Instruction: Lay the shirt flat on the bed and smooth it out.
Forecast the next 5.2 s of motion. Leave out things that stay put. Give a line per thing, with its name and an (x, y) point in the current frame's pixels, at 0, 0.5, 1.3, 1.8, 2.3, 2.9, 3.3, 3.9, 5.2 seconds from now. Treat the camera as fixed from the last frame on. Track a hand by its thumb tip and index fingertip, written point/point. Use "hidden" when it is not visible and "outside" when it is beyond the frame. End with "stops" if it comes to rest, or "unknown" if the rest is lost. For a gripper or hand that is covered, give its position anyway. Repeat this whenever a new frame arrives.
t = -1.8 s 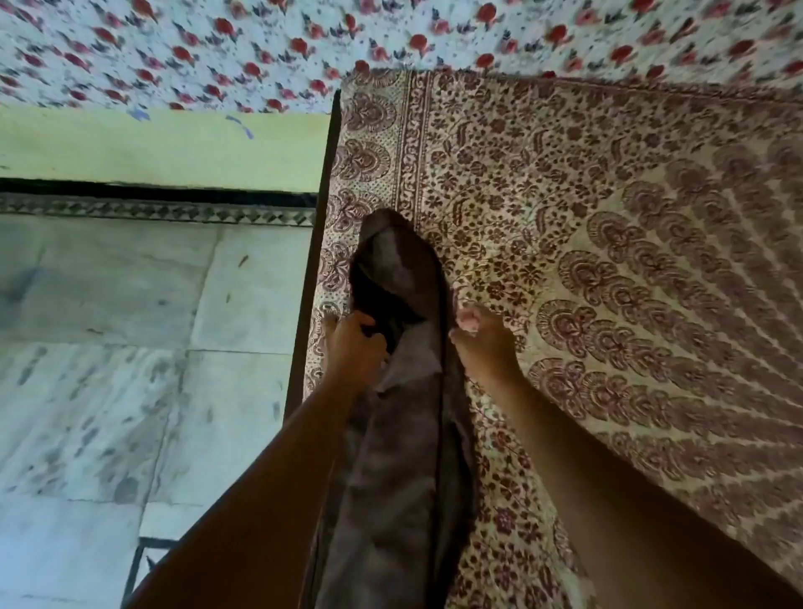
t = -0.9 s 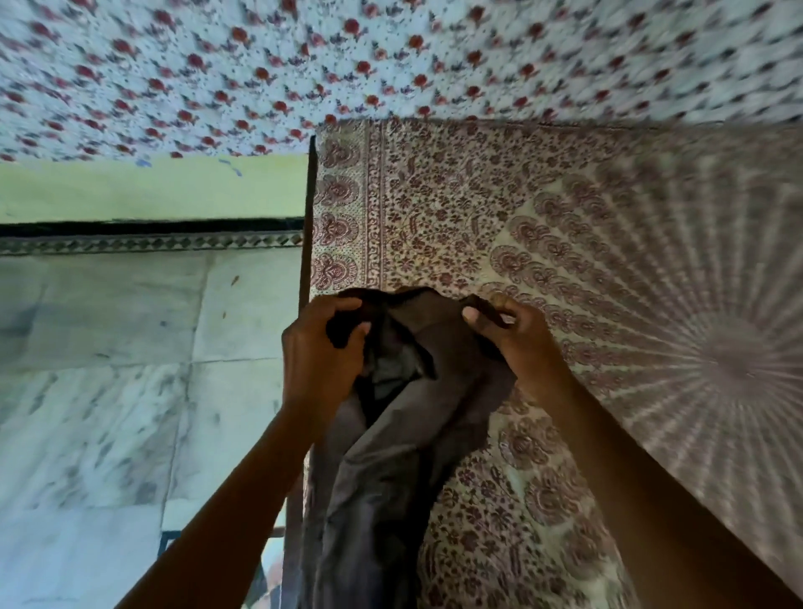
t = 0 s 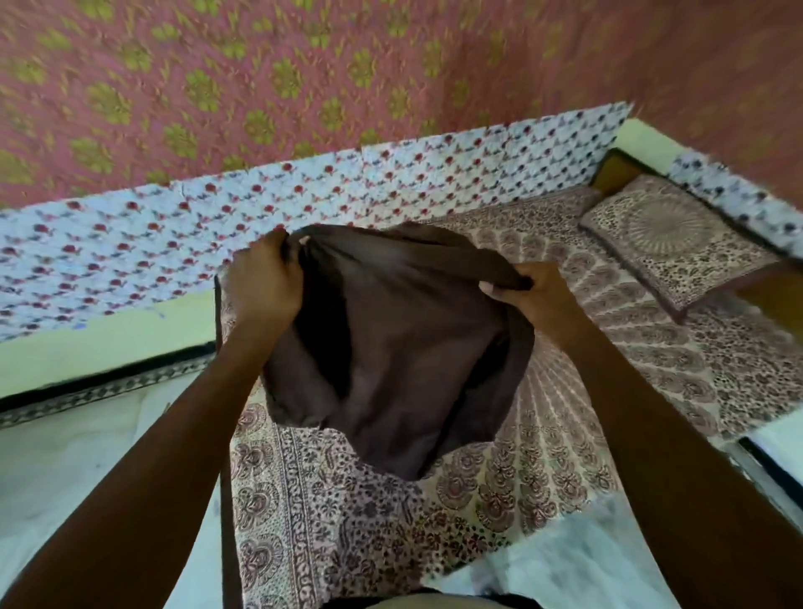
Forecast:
dark brown long-sleeved shirt: (401, 345) (567, 360) (540, 359) (482, 327) (451, 333) (454, 355) (452, 355) (459, 359) (459, 358)
left hand: (291, 244)/(289, 260) (403, 247)/(392, 269) (419, 271)/(411, 272) (396, 277)/(388, 270) (396, 300)/(388, 292) (445, 367)/(427, 351) (468, 426)/(442, 407) (424, 445)/(421, 458) (506, 434)/(494, 423)
right hand: (479, 289)/(498, 297) (634, 299)/(631, 296) (619, 269)/(612, 253) (532, 261)/(532, 242) (466, 291)/(461, 275) (477, 349)/(476, 332) (535, 399)/(548, 385) (557, 410)/(567, 411) (529, 421)/(530, 407)

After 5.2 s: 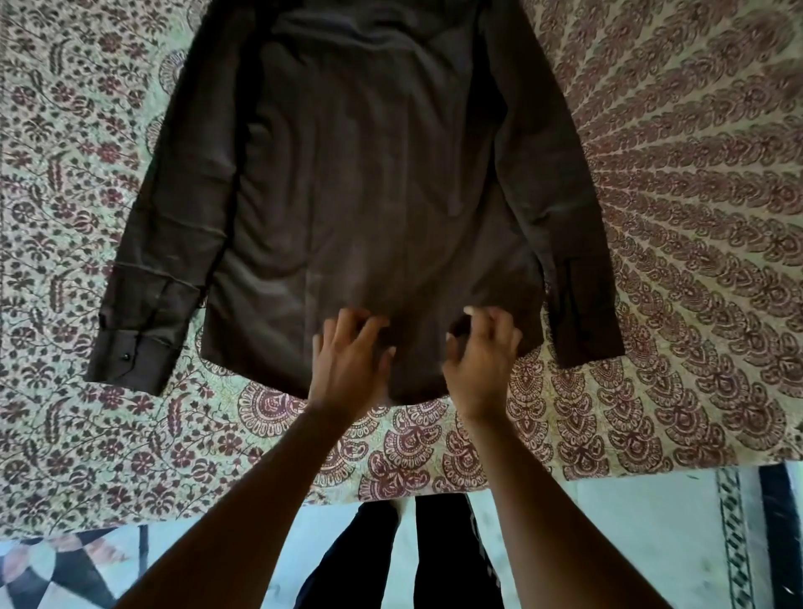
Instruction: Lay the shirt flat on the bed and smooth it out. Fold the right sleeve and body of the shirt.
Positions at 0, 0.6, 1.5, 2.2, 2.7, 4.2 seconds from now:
dark brown long-sleeved shirt: (370, 176) (370, 182) (372, 183) (372, 195) (373, 185) (561, 9)
left hand: (395, 356)/(384, 326) (372, 343)/(381, 334) (393, 380)/(398, 332) (399, 373)/(392, 320) (463, 365)/(473, 319) (706, 78)/(712, 62)
right hand: (453, 342)/(469, 317) (417, 413)/(435, 343) (434, 366)/(439, 348) (484, 347)/(515, 318) (582, 290)/(623, 298) outside

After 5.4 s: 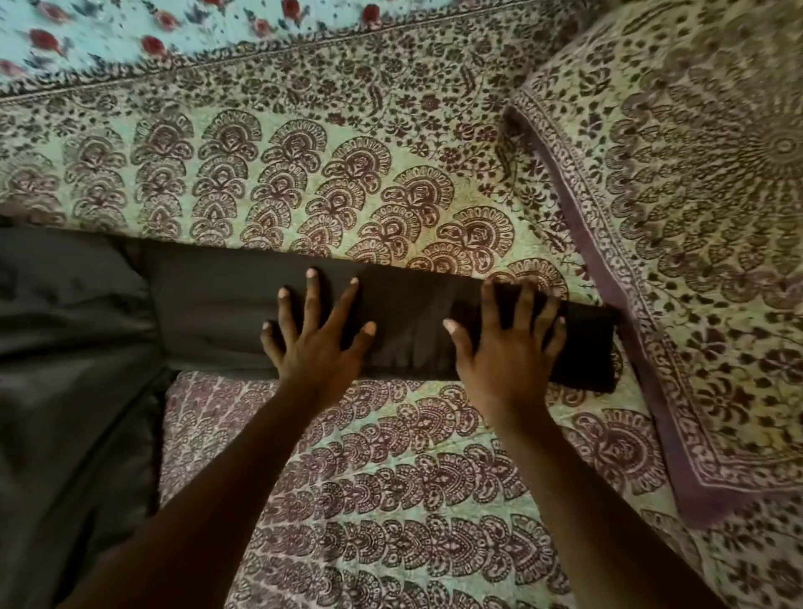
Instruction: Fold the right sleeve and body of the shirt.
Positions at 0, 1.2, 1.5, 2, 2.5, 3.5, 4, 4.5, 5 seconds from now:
dark brown long-sleeved shirt: (63, 402) outside (116, 408) (83, 438) outside outside outside outside outside
left hand: (372, 322)/(355, 280) (301, 336)/(281, 286) (438, 350)/(415, 292) (406, 318)/(394, 283) (161, 454)/(136, 445) (144, 599)/(145, 574) outside outside outside
right hand: (455, 319)/(489, 286) (364, 351)/(384, 299) (495, 360)/(519, 311) (448, 333)/(478, 292) (258, 366)/(264, 330) (159, 493)/(178, 502) (146, 584)/(168, 584) outside outside

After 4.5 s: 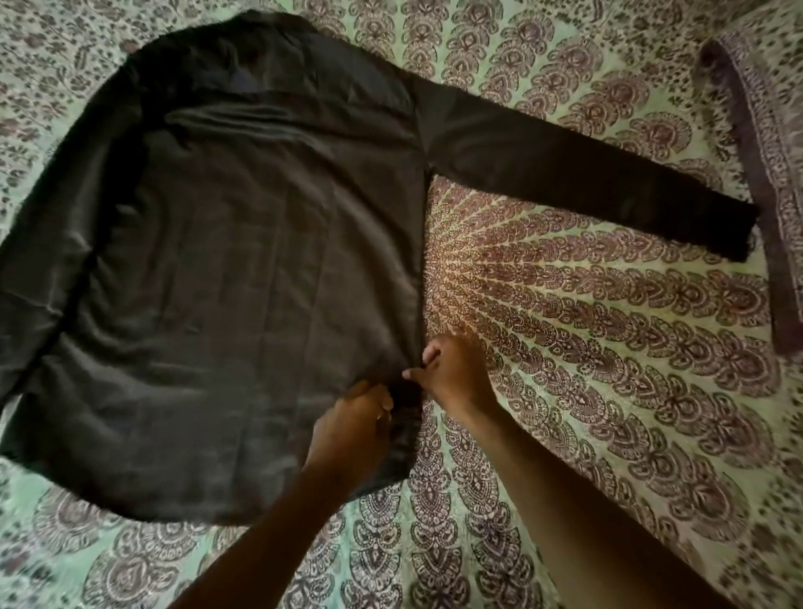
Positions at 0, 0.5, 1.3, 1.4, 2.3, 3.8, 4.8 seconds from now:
dark brown long-sleeved shirt: (257, 270) (257, 277) (239, 271) (241, 273) (254, 254) stops
left hand: (384, 416)/(391, 406) (378, 476)/(395, 456) (341, 477)/(342, 401) (324, 416)/(329, 378) (268, 331)/(265, 284) (189, 411)/(187, 361) (39, 425)/(51, 376)
right hand: (403, 374)/(424, 369) (409, 455)/(424, 449) (384, 451)/(387, 408) (383, 445)/(389, 411) (322, 370)/(366, 339) (266, 378)/(315, 341) (88, 484)/(91, 429)

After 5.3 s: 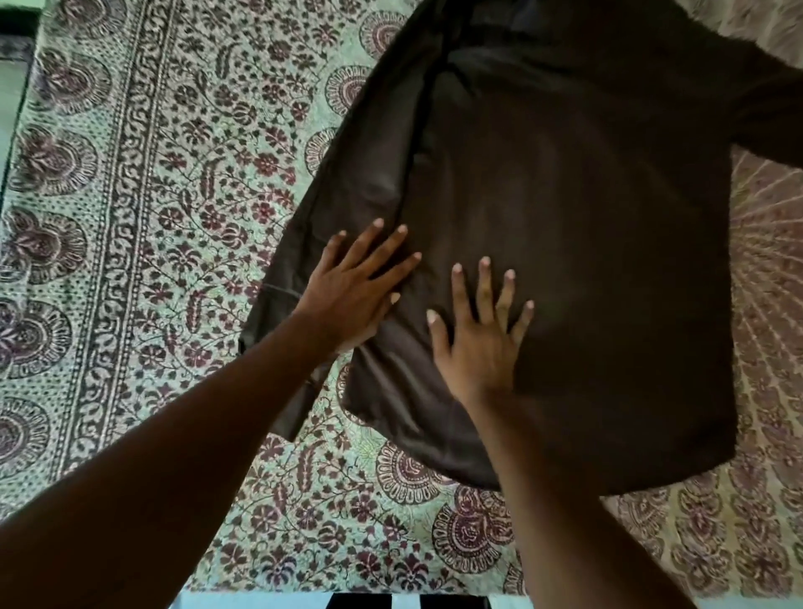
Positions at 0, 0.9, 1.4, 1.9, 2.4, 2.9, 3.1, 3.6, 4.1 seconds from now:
left hand: (395, 293)/(411, 252) (438, 213)/(449, 174) (444, 152)/(443, 125) (503, 144)/(502, 98) (567, 169)/(576, 118) (610, 176)/(619, 130) (625, 221)/(638, 177) (602, 316)/(626, 273) (537, 409)/(578, 377)
right hand: (434, 316)/(459, 273) (429, 351)/(436, 304) (453, 252)/(458, 208) (564, 197)/(594, 167) (667, 168)/(702, 156) (669, 203)/(716, 198) (640, 240)/(673, 219) (654, 344)/(708, 343) (622, 419)/(674, 415)

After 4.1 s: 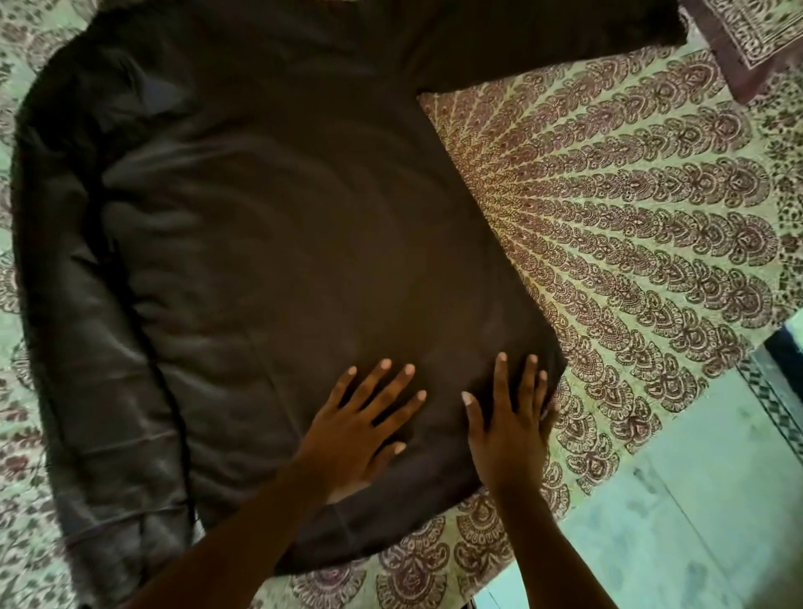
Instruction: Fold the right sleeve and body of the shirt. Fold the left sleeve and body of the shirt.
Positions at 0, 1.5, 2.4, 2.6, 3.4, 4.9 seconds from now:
dark brown long-sleeved shirt: (314, 257) (314, 257) (314, 257) (314, 294) (263, 335) (22, 214)
left hand: (400, 440)/(415, 390) (165, 381)/(147, 339) (205, 540)/(188, 478) (167, 547)/(126, 507) outside outside
right hand: (470, 396)/(506, 361) (214, 380)/(208, 330) (265, 571)/(244, 523) (253, 608)/(231, 563) outside/(47, 424) outside

